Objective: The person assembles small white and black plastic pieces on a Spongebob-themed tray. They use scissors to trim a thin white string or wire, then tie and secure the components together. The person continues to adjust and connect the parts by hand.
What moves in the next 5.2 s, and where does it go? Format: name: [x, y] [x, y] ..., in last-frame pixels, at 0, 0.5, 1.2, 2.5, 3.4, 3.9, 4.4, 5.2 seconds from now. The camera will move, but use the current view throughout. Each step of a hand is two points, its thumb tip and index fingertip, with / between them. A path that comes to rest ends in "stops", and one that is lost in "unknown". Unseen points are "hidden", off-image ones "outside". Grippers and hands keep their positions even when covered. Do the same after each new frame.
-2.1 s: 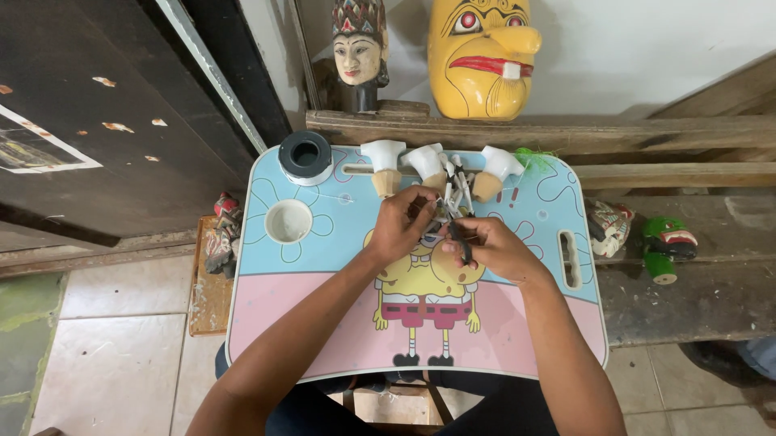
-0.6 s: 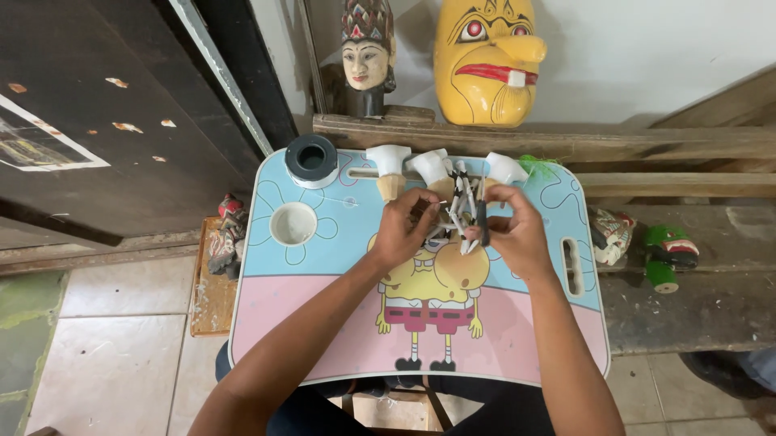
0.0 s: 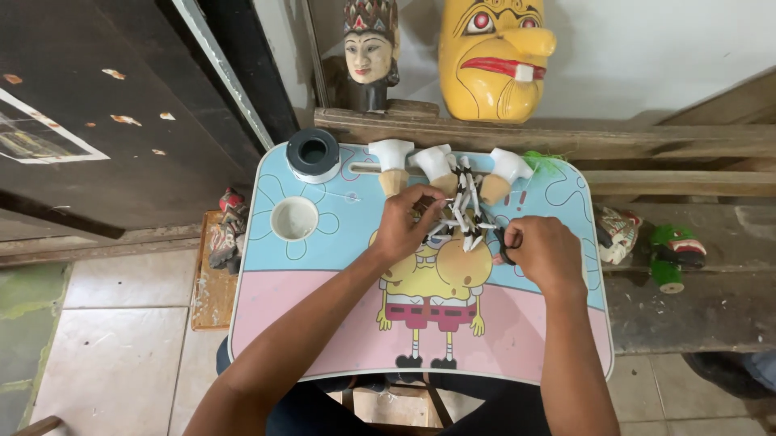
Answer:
black-handled scissors: [501, 240] [501, 238] [484, 236] hidden [482, 240] [479, 248] stops
small white and black jointed piece: [445, 203] [448, 203] [476, 260] [483, 252] [467, 225] [467, 228] hidden hidden
left hand: [443, 203]/[444, 200] [449, 206]/[448, 201] [474, 258]/[476, 262] [478, 252]/[472, 254] [459, 227]/[465, 222] [457, 227]/[464, 223] [459, 229]/[459, 198] [462, 237]/[468, 204]
right hand: [517, 254]/[511, 251] [507, 250]/[511, 244] [485, 242]/[497, 236] [465, 249]/[466, 237] [494, 247]/[490, 241] [475, 226]/[465, 217] [477, 217]/[469, 200] [481, 222]/[473, 219]

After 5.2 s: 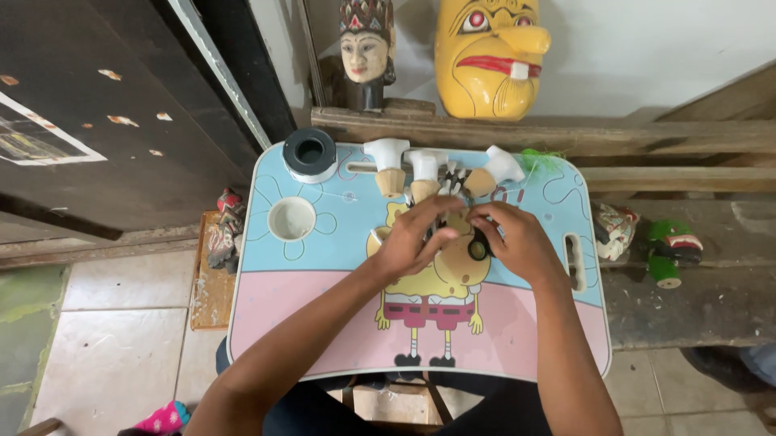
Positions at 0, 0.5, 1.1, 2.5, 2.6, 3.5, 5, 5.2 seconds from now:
dark spool of white string: [309, 155] [309, 155] [309, 155] [326, 169] [331, 174] [347, 184] [334, 172] [334, 172]
thin white string: [335, 195] [335, 195] [438, 207] [427, 199] [430, 196] [436, 197] [447, 186] [448, 185]
left hand: [459, 234]/[465, 201] [417, 196]/[412, 203] [414, 196]/[414, 197] [391, 190]/[395, 193] [402, 198]/[406, 197] [414, 192]/[419, 196] [400, 193]/[386, 187] [403, 196]/[387, 192]
right hand: [478, 220]/[470, 216] [465, 234]/[463, 235] [464, 216]/[459, 216] [456, 198]/[457, 185] [444, 202]/[446, 184] [451, 195]/[449, 193] [504, 180]/[504, 185] [508, 179]/[506, 184]

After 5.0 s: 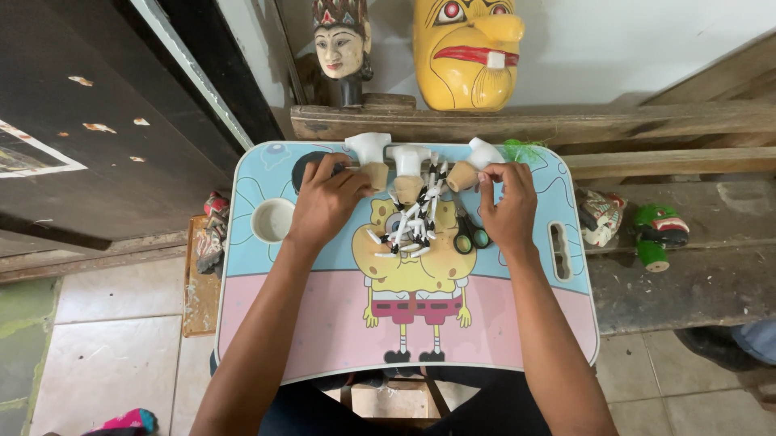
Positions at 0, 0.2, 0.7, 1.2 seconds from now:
left hand: [380, 189]/[366, 183] [383, 192]/[367, 188] [372, 172]/[371, 174] [373, 172]/[371, 171]

